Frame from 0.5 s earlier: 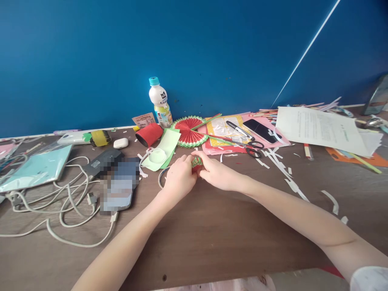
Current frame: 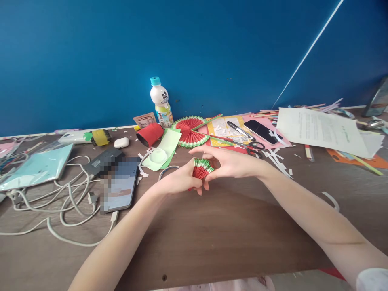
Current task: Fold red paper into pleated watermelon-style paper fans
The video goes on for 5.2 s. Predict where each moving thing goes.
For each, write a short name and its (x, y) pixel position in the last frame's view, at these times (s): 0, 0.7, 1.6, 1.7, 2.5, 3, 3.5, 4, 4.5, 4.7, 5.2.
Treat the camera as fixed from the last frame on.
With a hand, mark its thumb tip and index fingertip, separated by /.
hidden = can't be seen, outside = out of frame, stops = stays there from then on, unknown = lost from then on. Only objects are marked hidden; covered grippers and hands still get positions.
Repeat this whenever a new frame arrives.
folded red pleated paper with green edge: (202, 171) (209, 151) (206, 158) (203, 161) (209, 155) (208, 158) (206, 166) (205, 158) (208, 159) (213, 141) (224, 134)
left hand: (201, 185)/(207, 174) (196, 162)/(194, 166) (199, 167)/(189, 173) (203, 168)/(191, 170) (196, 162)/(195, 171) (202, 168)/(193, 176) (205, 172)/(197, 176) (200, 167)/(192, 170) (201, 167)/(195, 172) (192, 161)/(189, 154) (168, 155)/(170, 157)
right hand: (206, 180)/(188, 156) (212, 158)/(214, 146) (210, 164)/(203, 155) (207, 164)/(203, 159) (216, 155)/(213, 154) (213, 157)/(208, 155) (210, 168)/(207, 165) (213, 158)/(210, 156) (217, 159)/(213, 157) (221, 143)/(218, 138) (228, 136)/(230, 121)

